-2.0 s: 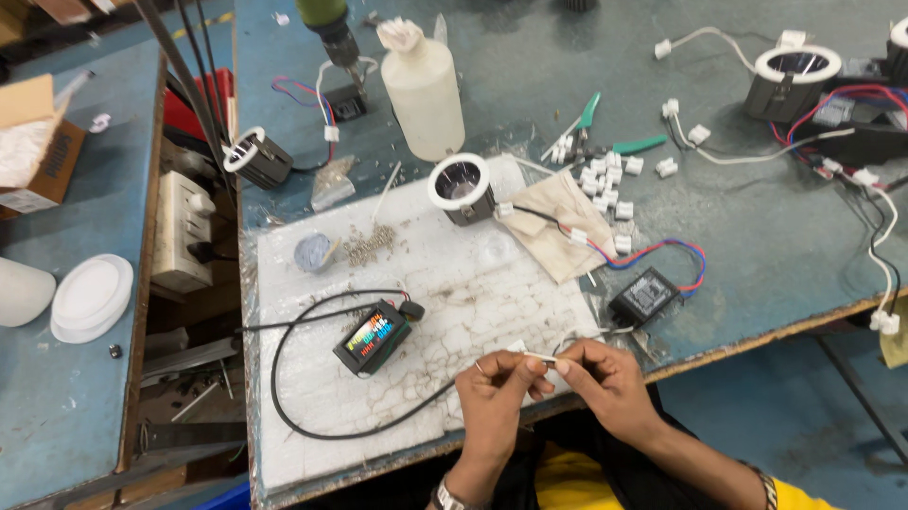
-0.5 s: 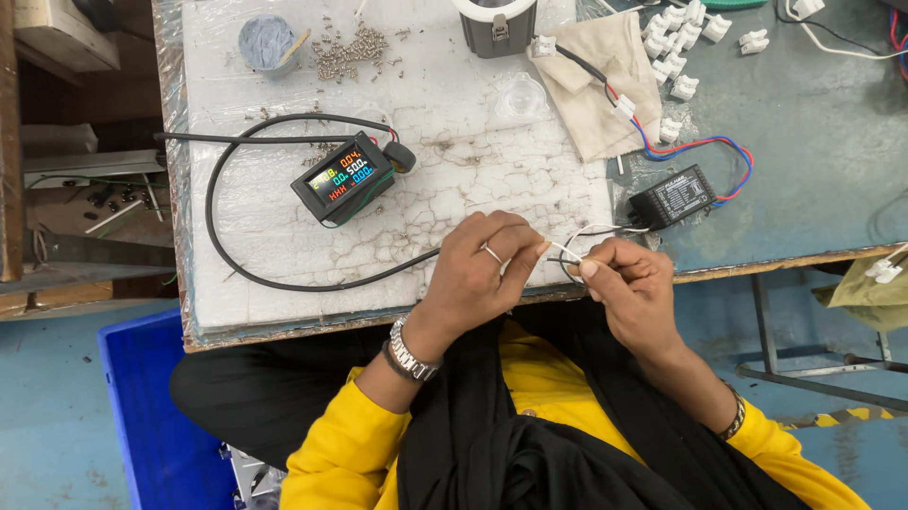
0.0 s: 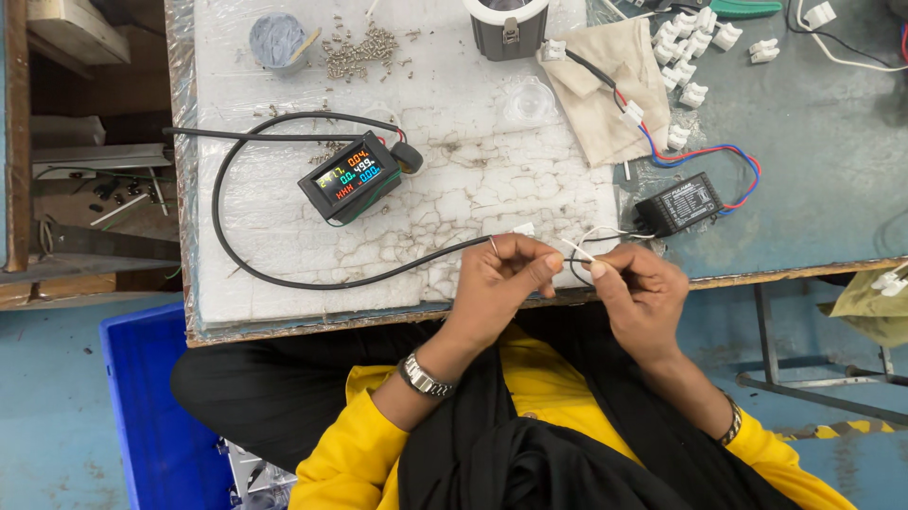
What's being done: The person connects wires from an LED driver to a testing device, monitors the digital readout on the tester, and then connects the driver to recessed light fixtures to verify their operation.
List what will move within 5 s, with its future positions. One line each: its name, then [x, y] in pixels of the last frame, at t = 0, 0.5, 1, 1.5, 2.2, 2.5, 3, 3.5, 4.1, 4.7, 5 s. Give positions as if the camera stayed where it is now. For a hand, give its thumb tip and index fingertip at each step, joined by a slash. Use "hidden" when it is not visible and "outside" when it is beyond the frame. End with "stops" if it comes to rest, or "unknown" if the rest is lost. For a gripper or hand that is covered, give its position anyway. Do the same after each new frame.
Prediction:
tester lead with white connector: [524, 231] [524, 231] [524, 231] [524, 231] [527, 234] [525, 224] [527, 241] [526, 245] stops
left hand: [554, 261]/[557, 261] [559, 267]/[563, 259] [566, 260]/[566, 257] [541, 254]/[539, 224] [528, 252]/[525, 224] [530, 239]/[524, 213] [533, 266]/[522, 230] [530, 269]/[526, 236] stops
right hand: [598, 264]/[596, 271] [608, 267]/[604, 276] [598, 269]/[590, 272] [606, 258]/[602, 264] [606, 247]/[605, 251] [598, 243]/[598, 249] [581, 248]/[583, 251] [574, 251]/[578, 253] stops

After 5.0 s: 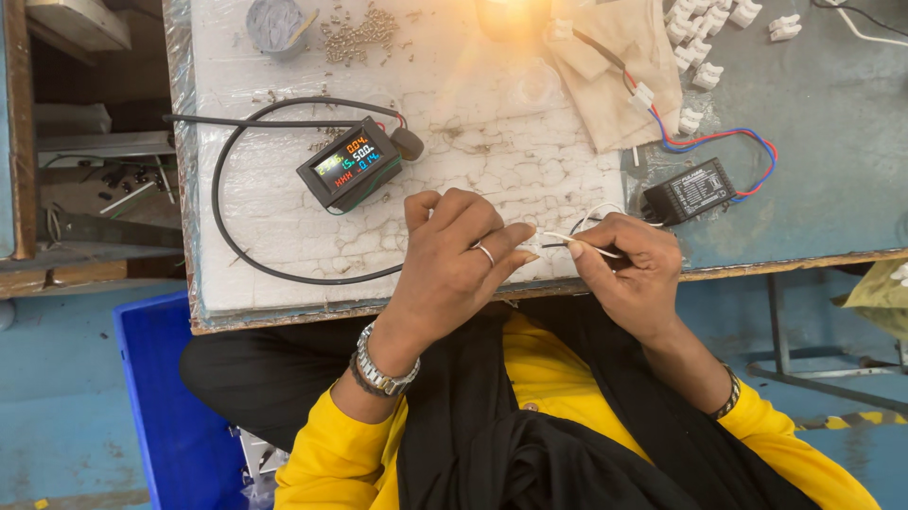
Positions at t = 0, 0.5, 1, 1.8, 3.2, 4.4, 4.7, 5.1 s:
black LED driver with wires: [690, 193] [688, 200] [696, 201] [699, 202] [714, 184] [693, 182] stops
small white push connector: [690, 122] [690, 122] [690, 122] [690, 122] [690, 105] [651, 251] [649, 242] [641, 239]
tester lead with white connector: [529, 242] [533, 247] [535, 254] [541, 257] [536, 219] stops
left hand: [528, 260]/[528, 232] [532, 267]/[533, 237] [536, 275]/[534, 246] [542, 277]/[539, 246] [615, 253]/[619, 240] [613, 243]/[605, 247] [615, 243]/[601, 243] [615, 241]/[601, 237]
right hand: [575, 242]/[579, 246] [580, 244]/[585, 248] [583, 241]/[586, 243] [585, 243]/[590, 247] [691, 116]/[694, 80] [645, 268]/[649, 223] [639, 260]/[675, 209] [632, 255]/[660, 226]

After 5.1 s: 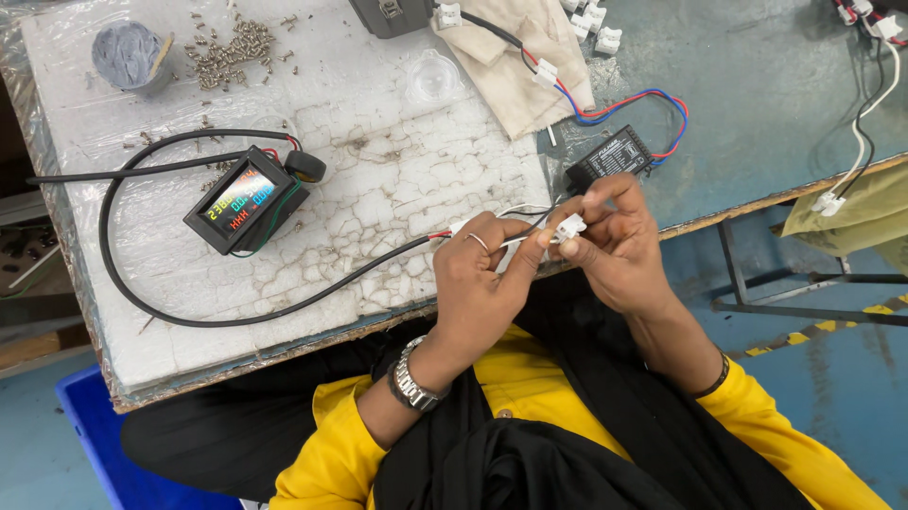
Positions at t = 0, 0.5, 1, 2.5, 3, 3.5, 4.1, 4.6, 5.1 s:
black LED driver with wires: [610, 160] [613, 162] [609, 161] [662, 229] [713, 141] [738, 99] [803, 34] [854, 14] [854, 14]
recessed light with white rim: [392, 16] [392, 16] [392, 16] outside outside [841, 12] outside outside outside
small white push connector: [570, 228] [567, 232] [561, 234] [756, 322] outside [776, 143] [859, 64] outside outside
left hand: [543, 237]/[530, 234] [528, 253]/[528, 246] [525, 263]/[519, 266] [619, 299]/[599, 280] outside [707, 183]/[751, 109] [770, 115]/[824, 37] [768, 196]/[857, 104] [740, 381]/[803, 312]
right hand: [566, 244]/[588, 209] [573, 236]/[569, 216] [566, 244]/[571, 212] outside unknown

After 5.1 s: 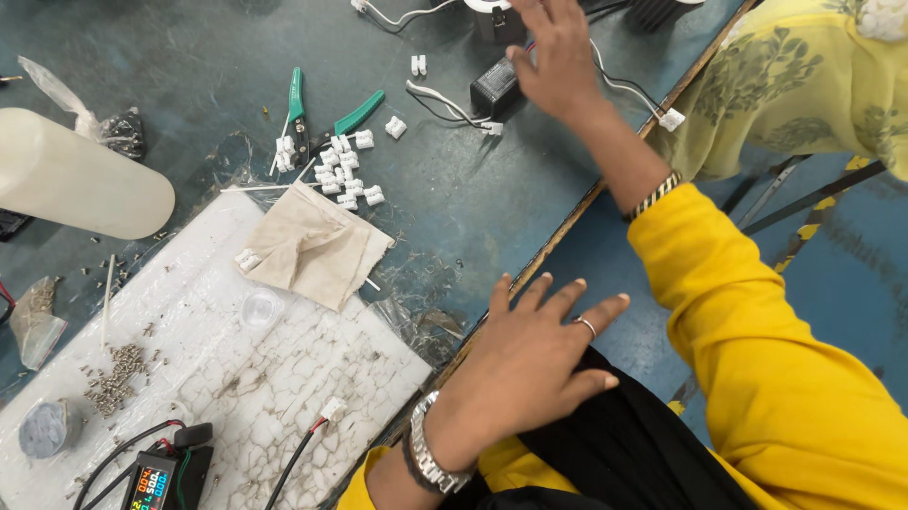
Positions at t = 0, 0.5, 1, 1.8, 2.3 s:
left hand: [609, 383]/[621, 294] [606, 414]/[614, 330] [566, 398]/[572, 328] [527, 322]/[524, 297] [590, 316]/[571, 308]
right hand: [512, 54]/[512, 0] [454, 153]/[439, 104] [503, 182]/[494, 131] [542, 146]/[545, 101] [611, 27]/outside

